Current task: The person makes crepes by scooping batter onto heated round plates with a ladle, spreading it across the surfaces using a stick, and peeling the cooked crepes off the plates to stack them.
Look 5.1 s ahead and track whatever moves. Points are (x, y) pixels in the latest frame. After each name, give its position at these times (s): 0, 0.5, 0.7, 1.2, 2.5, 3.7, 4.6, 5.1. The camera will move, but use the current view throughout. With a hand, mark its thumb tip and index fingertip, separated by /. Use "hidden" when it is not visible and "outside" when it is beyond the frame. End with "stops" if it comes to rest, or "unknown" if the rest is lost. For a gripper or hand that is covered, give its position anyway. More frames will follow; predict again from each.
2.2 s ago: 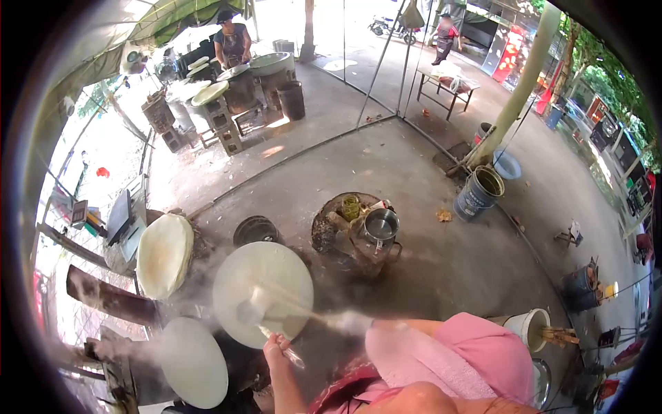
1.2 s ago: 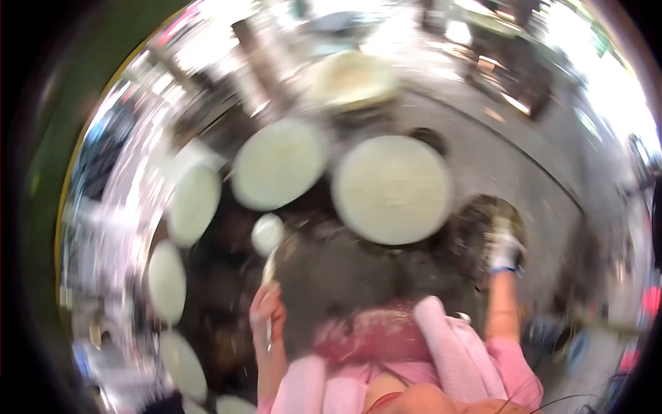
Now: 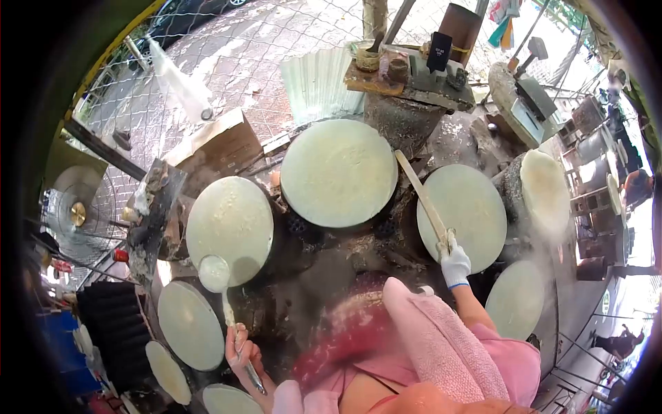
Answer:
metal ladle: (225, 302) (230, 231) (232, 223) (222, 220) (330, 196) outside outside outside
long flat wooden stick: (424, 202) (402, 158) (369, 132) (327, 102) (572, 121) (319, 342) outside outside
thin round crepe: (338, 173) (338, 173) (338, 173) (337, 170) (585, 196) hidden hidden hidden
left hand: (224, 332)/(237, 327) (222, 268)/(237, 261) (224, 262)/(240, 254) (213, 256)/(228, 247) (328, 221)/(346, 222) outside outside outside
right hand: (443, 246)/(452, 231) (427, 188)/(431, 170) (397, 160)/(401, 141) (366, 137)/(365, 125) (597, 164)/(593, 155) (379, 363)/(372, 351) outside outside

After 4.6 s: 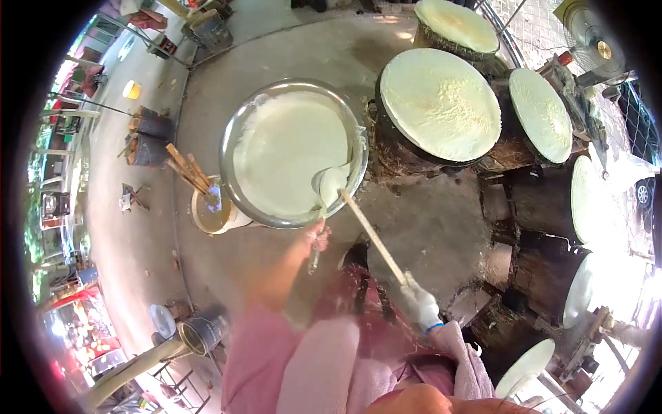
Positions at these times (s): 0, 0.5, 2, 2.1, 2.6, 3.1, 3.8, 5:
metal ladle: (325, 207) (267, 238) (599, 330) (605, 328) (591, 307) (604, 276) (609, 258) (603, 245)
long flat wooden stick: (374, 240) (400, 270) outside (527, 401) (580, 322) (590, 315) (590, 304) (590, 307)
left hand: (322, 219)/(327, 233) (260, 270)/(282, 278) (599, 325)/(599, 321) (607, 318)/(603, 322) (589, 307)/(584, 304) (601, 271)/(602, 267) (604, 260)/(601, 256) (596, 254)/(595, 254)
right hand: (404, 289)/(411, 278) (420, 337)/(425, 317) outside (512, 399)/(509, 400) (572, 319)/(566, 326) (582, 318)/(578, 320) (580, 317)/(577, 316) (584, 324)/(582, 321)

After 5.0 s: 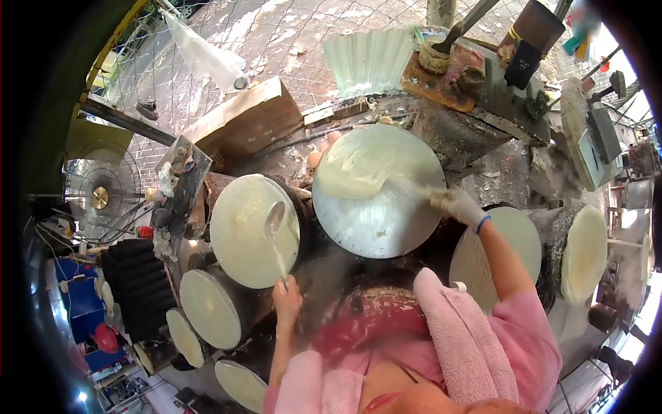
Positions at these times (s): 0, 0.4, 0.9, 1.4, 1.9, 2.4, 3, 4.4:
metal ladle: (276, 243) (273, 246) (305, 218) (344, 253) (258, 255) (266, 270) (300, 276) (374, 182)
long flat wooden stick: (398, 181) (392, 171) (376, 184) (403, 231) (379, 236) (389, 246) (412, 215) (413, 235)
left hand: (290, 276)/(291, 284) (286, 277)/(287, 283) (307, 248)/(300, 249) (328, 285)/(323, 283) (260, 293)/(262, 295) (280, 304)/(282, 306) (311, 310)/(314, 312) (370, 201)/(366, 207)
right hand: (431, 201)/(427, 190) (432, 188)/(428, 181) (428, 199)/(428, 197) (405, 276)/(399, 274) (368, 263)/(367, 268) (390, 271)/(390, 277) (429, 262)/(442, 247) (428, 283)/(431, 271)

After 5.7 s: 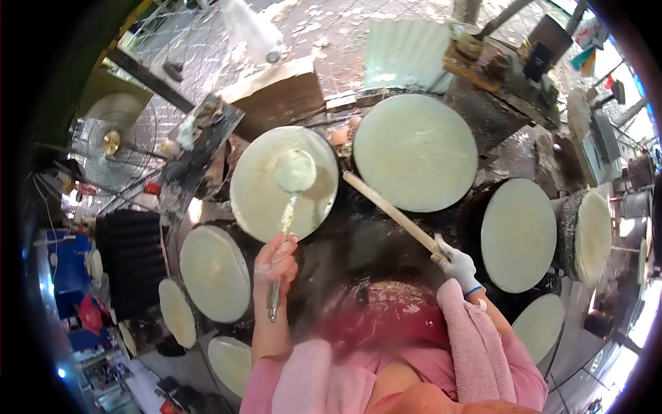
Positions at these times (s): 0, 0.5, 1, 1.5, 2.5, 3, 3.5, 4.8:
metal ladle: (290, 207) (189, 257) (193, 283) (203, 292) (222, 214) (290, 189) (302, 187) (203, 184)
long flat wooden stick: (398, 217) (347, 179) (352, 161) (267, 117) (582, 153) (623, 197) (583, 223) (296, 168)
thin round crepe: (284, 184) (284, 184) (284, 184) (280, 184) (510, 238) (628, 219) (595, 228) (595, 228)
left hand: (273, 237)/(290, 238) (187, 278)/(197, 276) (198, 312)/(203, 304) (210, 322)/(214, 313) (221, 234)/(223, 235) (269, 217)/(272, 215) (277, 227)/(277, 216) (215, 212)/(217, 215)
right hand: (436, 254)/(441, 235) (370, 209)/(376, 189) (393, 181)/(390, 162) (296, 145)/(302, 121) (570, 250)/(576, 228) (633, 242)/(633, 234) (590, 252)/(593, 244) (306, 210)/(317, 204)

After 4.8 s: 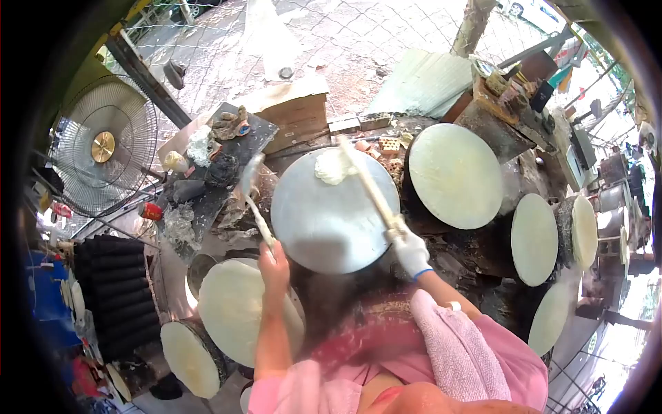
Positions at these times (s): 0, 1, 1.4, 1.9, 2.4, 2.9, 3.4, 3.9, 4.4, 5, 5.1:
metal ladle: (255, 207) (266, 269) (273, 274) (282, 288) (278, 273) (320, 285) (284, 304) (289, 327) (313, 319) (334, 312) (332, 309)
long flat wooden stick: (372, 191) (331, 200) (340, 190) (325, 184) (340, 219) (355, 234) (310, 262) (325, 264) (368, 220) (367, 206) (375, 211)
left hand: (276, 242)/(275, 245) (297, 298)/(300, 306) (304, 303)/(310, 310) (314, 313)/(318, 320) (305, 297)/(305, 305) (337, 318)/(332, 323) (317, 342)/(317, 344) (317, 355)/(320, 362) (346, 345)/(347, 346) (367, 336)/(368, 336) (368, 335)/(369, 336)
right hand: (391, 234)/(395, 228) (382, 216)/(380, 215) (389, 192)/(383, 189) (374, 179)/(373, 181) (387, 195)/(377, 195) (405, 214)/(396, 212) (327, 283)/(327, 287) (363, 285)/(370, 284) (407, 244)/(412, 246) (409, 223)/(408, 221) (417, 230)/(415, 212)

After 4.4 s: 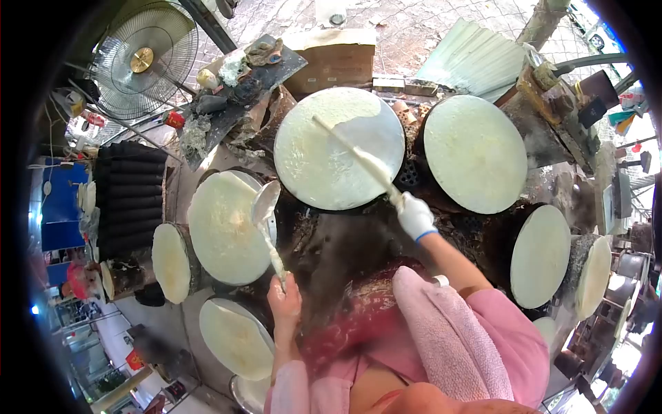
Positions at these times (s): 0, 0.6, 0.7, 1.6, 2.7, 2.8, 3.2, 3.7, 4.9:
metal ladle: (268, 236) (289, 236) (288, 232) (292, 219) (309, 162) (317, 169) (328, 204) (253, 242) outside
long flat wooden stick: (362, 161) (366, 149) (374, 156) (390, 160) (395, 182) (402, 174) (363, 192) (370, 192) (137, 347)
thin round crepe: (230, 228) (230, 228) (230, 228) (230, 228) (230, 228) (230, 228) (230, 228) (230, 228) (198, 314)
left hand: (290, 274)/(291, 276) (314, 273)/(315, 274) (314, 273)/(316, 274) (314, 263)/(314, 267) (320, 176)/(323, 184) (328, 178)/(330, 186) (337, 204)/(345, 211) (250, 271)/(258, 274) outside
right hand: (395, 198)/(402, 204) (405, 179)/(407, 178) (411, 188)/(416, 171) (416, 194)/(412, 187) (442, 210)/(441, 194) (432, 221)/(435, 206) (396, 233)/(396, 222) (399, 225)/(401, 213) (172, 335)/(156, 326)

